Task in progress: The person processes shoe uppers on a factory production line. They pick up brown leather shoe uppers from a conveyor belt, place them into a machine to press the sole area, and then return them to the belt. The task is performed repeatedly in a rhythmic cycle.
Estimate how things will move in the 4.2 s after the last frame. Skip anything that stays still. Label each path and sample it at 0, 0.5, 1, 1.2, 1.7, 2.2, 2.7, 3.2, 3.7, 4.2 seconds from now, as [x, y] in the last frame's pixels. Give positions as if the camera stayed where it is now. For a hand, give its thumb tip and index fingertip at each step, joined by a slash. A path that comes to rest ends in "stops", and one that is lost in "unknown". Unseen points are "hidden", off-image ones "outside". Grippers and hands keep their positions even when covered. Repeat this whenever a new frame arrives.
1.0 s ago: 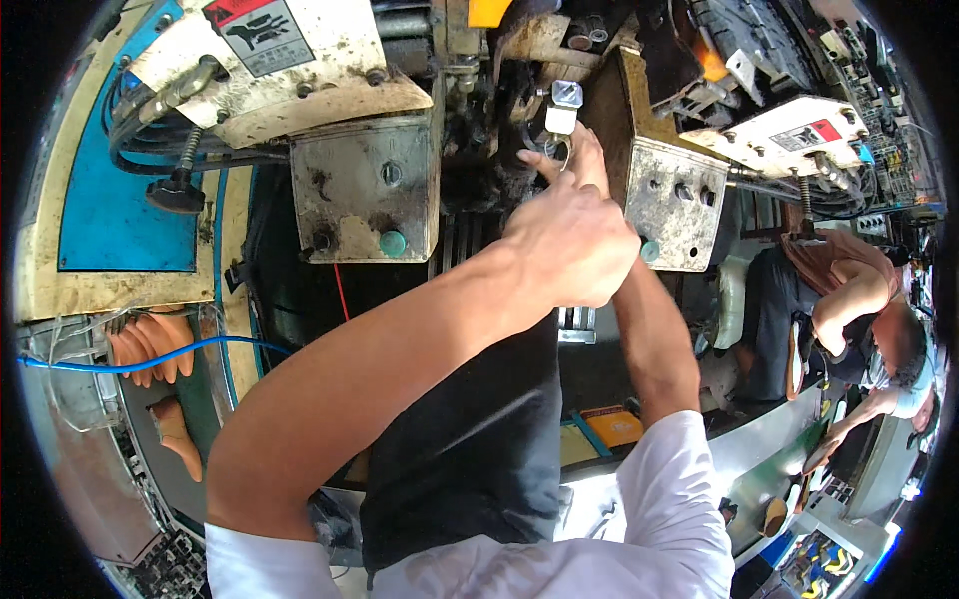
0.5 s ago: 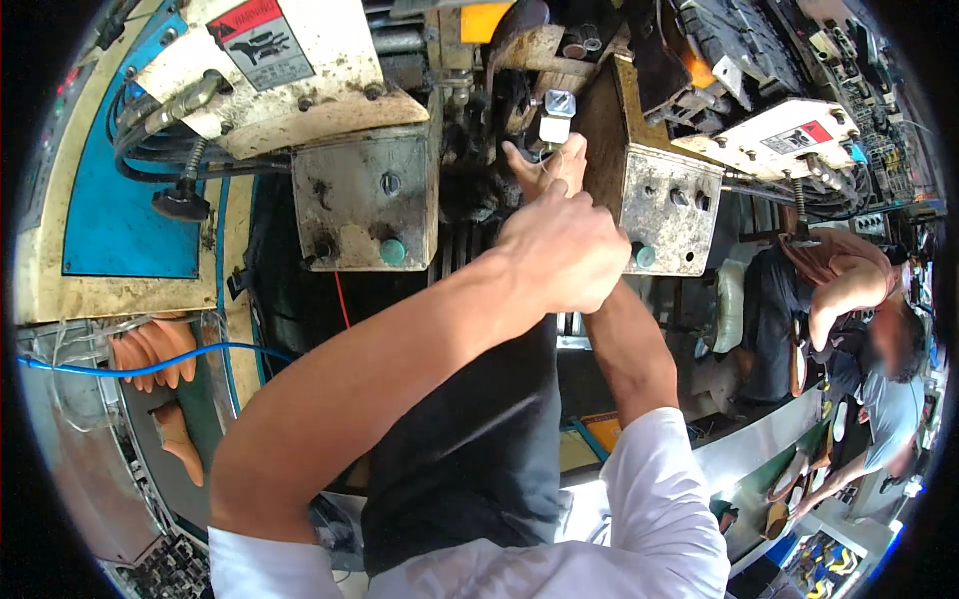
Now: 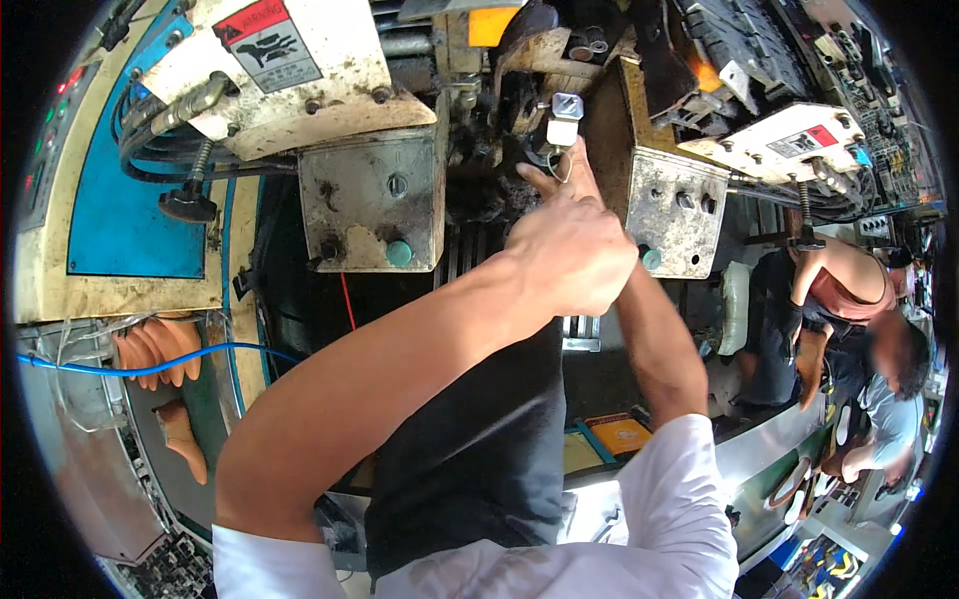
left hand: [591, 272]/[587, 257] [591, 269]/[585, 251] [592, 268]/[588, 250] [587, 269]/[583, 250] [595, 269]/[589, 251] [595, 259]/[584, 242] [588, 265]/[572, 257] [595, 260]/[573, 252] [579, 271]/[560, 254] [594, 261]/[578, 253]
right hand: [526, 154]/[550, 133] [525, 169]/[543, 138] [526, 157]/[549, 133] [520, 166]/[544, 139] [523, 170]/[546, 140] [520, 153]/[547, 132] [509, 159]/[548, 137] [511, 168]/[532, 123] [517, 171]/[540, 118] [514, 167]/[543, 135]

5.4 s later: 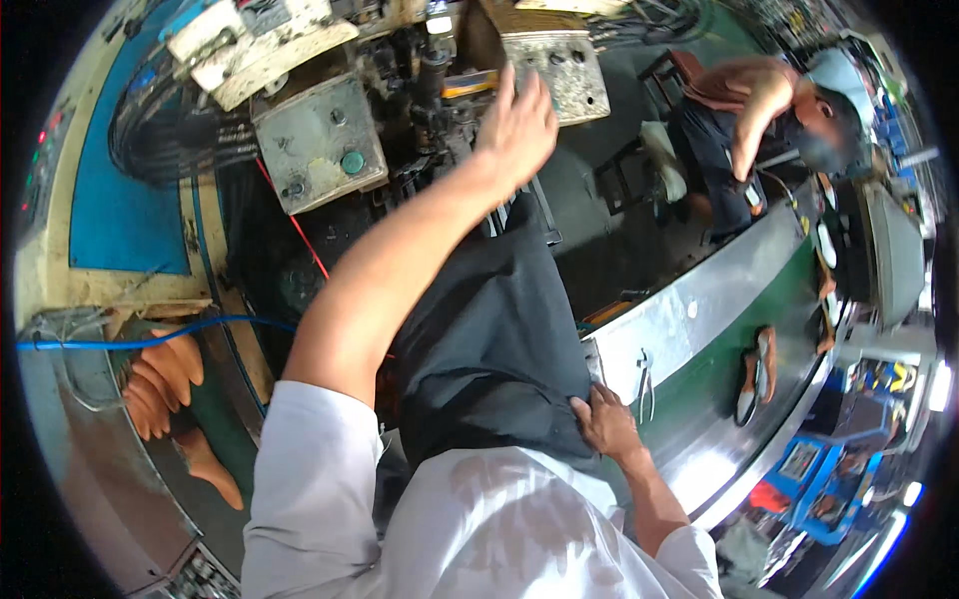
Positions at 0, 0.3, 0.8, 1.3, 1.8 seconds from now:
black shoe upper on an orange last: [748, 389] [748, 389] [754, 381] [735, 400] [677, 330]
left hand: [532, 127]/[539, 106] [553, 291]/[557, 285] [419, 234]/[421, 227] [448, 227]/[451, 222] [656, 268]/[671, 230]
right hand: [572, 404]/[590, 385] [648, 447]/[656, 446] [730, 406]/[755, 400] [711, 394]/[730, 398] [646, 354]/[669, 318]

